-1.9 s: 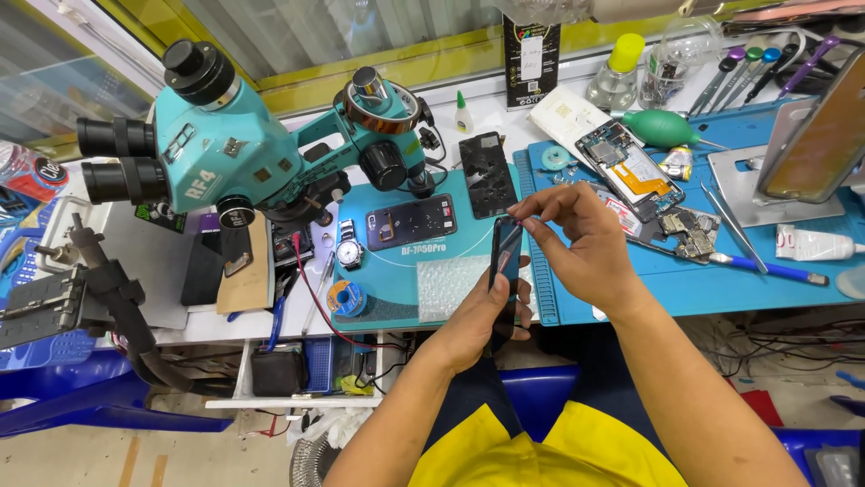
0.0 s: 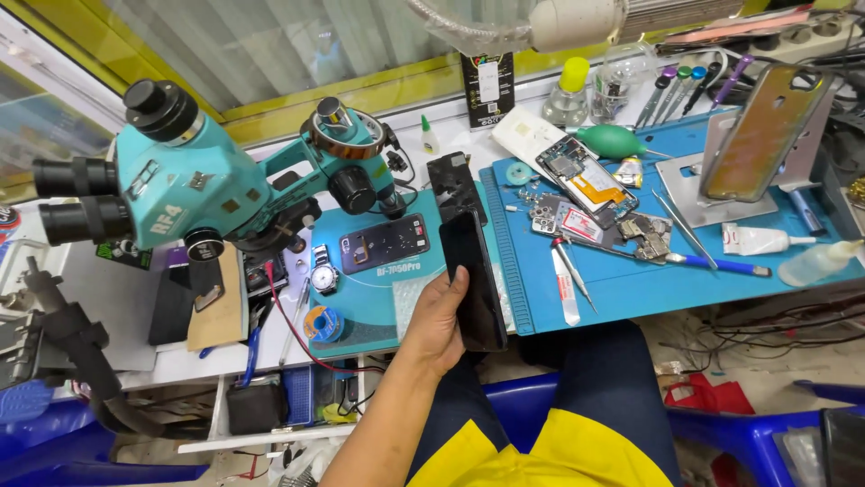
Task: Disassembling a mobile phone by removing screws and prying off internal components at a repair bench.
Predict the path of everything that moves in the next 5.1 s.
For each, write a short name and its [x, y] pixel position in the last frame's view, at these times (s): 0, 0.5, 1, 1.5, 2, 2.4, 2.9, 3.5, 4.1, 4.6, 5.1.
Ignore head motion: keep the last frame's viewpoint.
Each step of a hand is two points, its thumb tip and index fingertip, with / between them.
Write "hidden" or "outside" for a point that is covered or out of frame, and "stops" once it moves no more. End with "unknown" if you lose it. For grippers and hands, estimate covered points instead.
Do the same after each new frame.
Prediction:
black smartphone without back cover: [473, 281] [468, 280] [466, 284] [468, 292] [469, 290] [465, 288] [463, 289] [452, 288] [473, 275] [452, 261] [459, 259]
left hand: [463, 267]/[482, 272] [454, 264]/[474, 245] [436, 262]/[485, 259] [470, 283]/[461, 266] [475, 285]/[459, 264] [477, 289]/[459, 269] [476, 292]/[460, 271] [456, 280]/[445, 263] [499, 304]/[486, 252] [496, 303]/[434, 235] [498, 307]/[426, 235]

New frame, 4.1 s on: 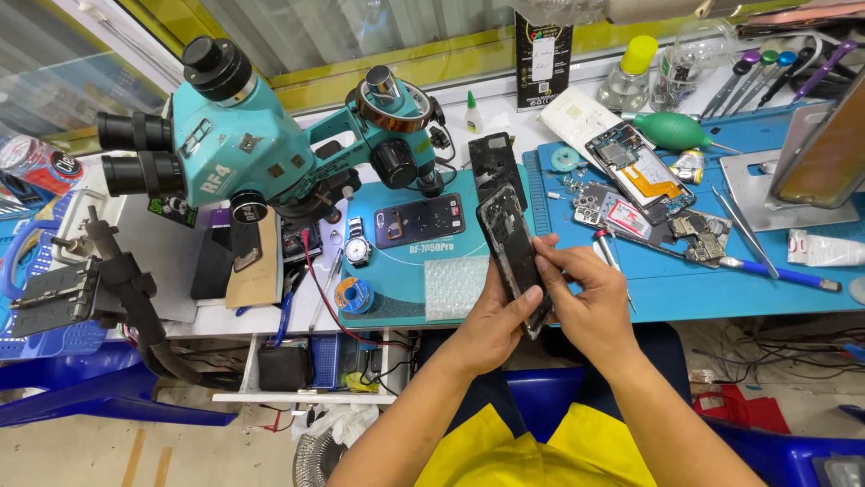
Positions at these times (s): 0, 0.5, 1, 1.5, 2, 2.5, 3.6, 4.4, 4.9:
black smartphone without back cover: [515, 260] [495, 243] [503, 242] [489, 251] [488, 249] [491, 254] [474, 250] [469, 254] [479, 248]
flat metal pry tool with red label: [599, 254] [599, 254] [599, 254] [599, 254] [599, 254] [599, 254] [582, 276] [583, 267] [611, 272]
left hand: [541, 292]/[530, 238] [536, 291]/[477, 216] [538, 295]/[471, 214] [500, 284]/[511, 223] [501, 281]/[505, 219] [443, 256]/[517, 228] [433, 242]/[513, 221] [447, 251]/[502, 225] [444, 262]/[537, 209]
right hand: [543, 260]/[536, 243] [513, 286]/[508, 259] [525, 287]/[526, 263] [518, 319]/[510, 299] [615, 274]/[616, 260] [619, 292]/[626, 271] [605, 298]/[607, 275] [563, 287]/[572, 278] [595, 284]/[612, 271]

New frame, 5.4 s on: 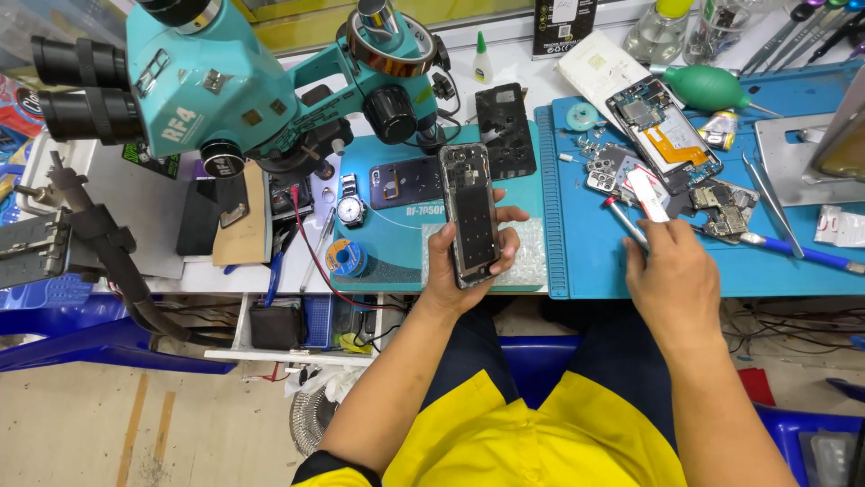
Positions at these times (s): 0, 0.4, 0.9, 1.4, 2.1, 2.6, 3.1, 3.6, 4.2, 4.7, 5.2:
black smartphone without back cover: [472, 215] [463, 197] [460, 195] [466, 195] [493, 166] [496, 163] [460, 167] [466, 172] [470, 171] [477, 180] [430, 160]
silver screwdriver with red cap: [630, 227] [619, 209] [522, 265] [521, 265] [553, 250] [560, 271] [597, 262] [559, 280] [558, 289] [559, 289] [622, 304]
left hand: [453, 223]/[503, 193] [440, 206]/[494, 173] [433, 207]/[490, 170] [440, 207]/[490, 173] [452, 179]/[538, 134] [452, 185]/[544, 127] [421, 198]/[509, 128] [431, 214]/[516, 128] [433, 210]/[524, 128] [439, 237]/[534, 139] [395, 201]/[482, 112]
right hand: [634, 242]/[644, 223] [611, 221]/[630, 187] [527, 268]/[541, 268] [525, 269]/[537, 269] [532, 262]/[525, 246] [536, 263]/[527, 262] [576, 258]/[559, 248] [524, 265]/[517, 267] [529, 271]/[520, 269] [528, 275]/[520, 275] [605, 305]/[764, 336]

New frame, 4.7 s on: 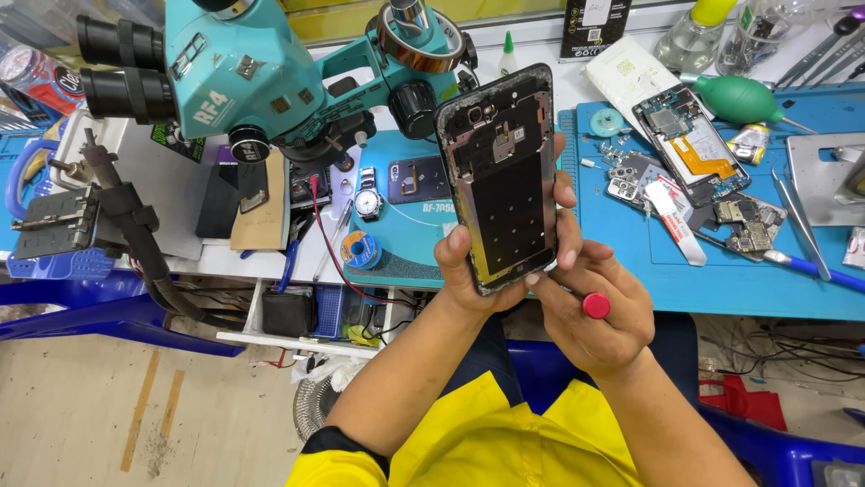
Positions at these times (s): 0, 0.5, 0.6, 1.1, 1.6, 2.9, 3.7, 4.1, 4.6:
black smartphone without back cover: [500, 179] [454, 156] [462, 156] [465, 158] [472, 156] [480, 164] [501, 183] [504, 202] [482, 224]
flat metal pry tool with red label: [676, 222] [676, 222] [676, 222] [676, 222] [676, 222] [665, 205] [699, 238] [617, 240] [631, 225]
silver screwdriver with red cap: [574, 294] [637, 313] [615, 311] [594, 305] [583, 299] [660, 231] stops
left hand: [459, 232]/[559, 141] [417, 194]/[509, 112] [423, 200]/[517, 113] [429, 204]/[522, 116] [434, 196]/[526, 120] [436, 179]/[537, 137] [454, 198]/[555, 162] [463, 211]/[543, 195] [443, 224]/[537, 207]
right hand: [544, 277]/[535, 276] [621, 312]/[787, 351] [599, 310]/[749, 333] [584, 303]/[641, 291] [562, 304]/[604, 303] [684, 240]/[684, 223] [658, 220]/[663, 204] [624, 258]/[627, 244] [647, 244]/[659, 217]

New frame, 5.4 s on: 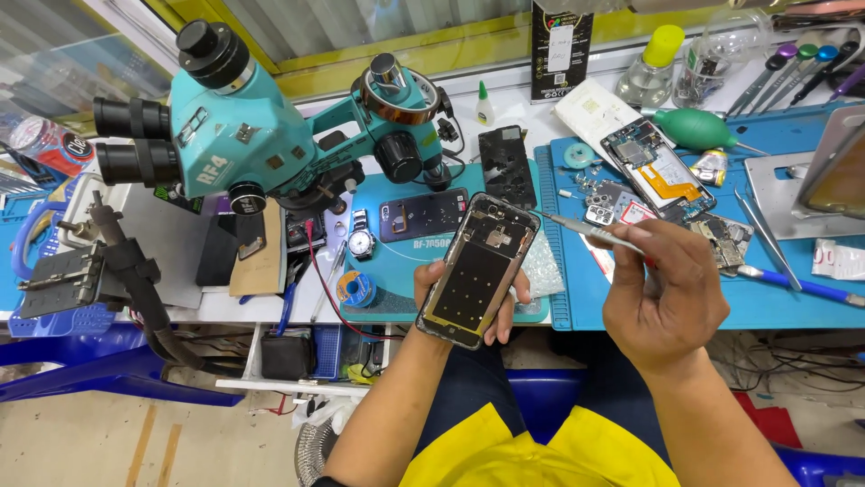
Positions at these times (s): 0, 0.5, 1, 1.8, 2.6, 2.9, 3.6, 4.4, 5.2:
black smartphone without back cover: [477, 271] [477, 269] [500, 281] [495, 282] [471, 279] [467, 281] [465, 281] [469, 288] [477, 289]
silver screwdriver with red cap: [597, 234] [599, 247] [605, 253] [581, 228] [538, 211] [537, 208] [540, 208] [519, 221] [513, 223]
left hand: [443, 264]/[522, 249] [443, 264]/[520, 251] [474, 277]/[544, 257] [470, 261]/[532, 277] [449, 252]/[500, 286] [449, 252]/[501, 289] [449, 255]/[500, 286] [459, 273]/[498, 268] [474, 277]/[506, 258]
right hand: [625, 248]/[640, 234] [623, 258]/[640, 239] [583, 254]/[631, 271] [564, 218]/[606, 230] [526, 209]/[554, 208] [529, 211]/[556, 204] [526, 202]/[553, 203] [511, 230]/[516, 176] [512, 232]/[508, 202]

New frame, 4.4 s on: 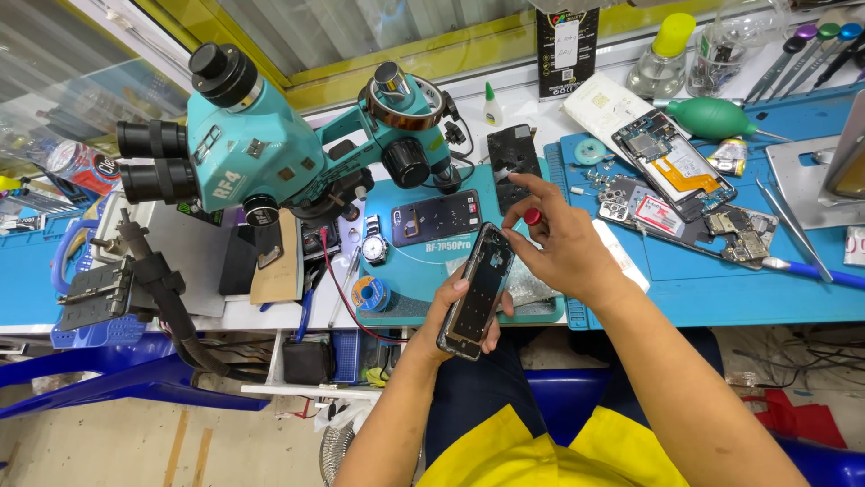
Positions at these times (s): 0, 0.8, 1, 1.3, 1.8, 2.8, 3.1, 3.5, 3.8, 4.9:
black smartphone without back cover: [477, 291] [485, 292] [481, 288] [474, 271] [485, 250] [499, 232] [491, 233] [490, 233] [489, 237] [529, 248]
flat metal pry tool with red label: [620, 256] [620, 256] [620, 256] [620, 256] [620, 256] [614, 242] [588, 246] [577, 247] [569, 243] [658, 252]
silver screwdriver with red cap: [522, 223] [517, 226] [541, 216] [597, 226] [633, 237] [633, 247] stops
left hand: [465, 277]/[505, 270] [481, 281]/[513, 260] [474, 275]/[509, 259] [459, 257]/[498, 265] [491, 245]/[492, 229] [541, 231]/[490, 224] [535, 231]/[478, 225] [535, 232]/[476, 225] [526, 236]/[475, 227] [506, 236]/[533, 233]
right hand: [516, 232]/[517, 178] [518, 234]/[512, 205] [533, 224]/[530, 197] [601, 237]/[591, 220] [645, 254]/[639, 238] [579, 255]/[595, 252] [561, 262]/[579, 266] [556, 267]/[578, 272] [556, 272]/[574, 271] [656, 246]/[675, 235]

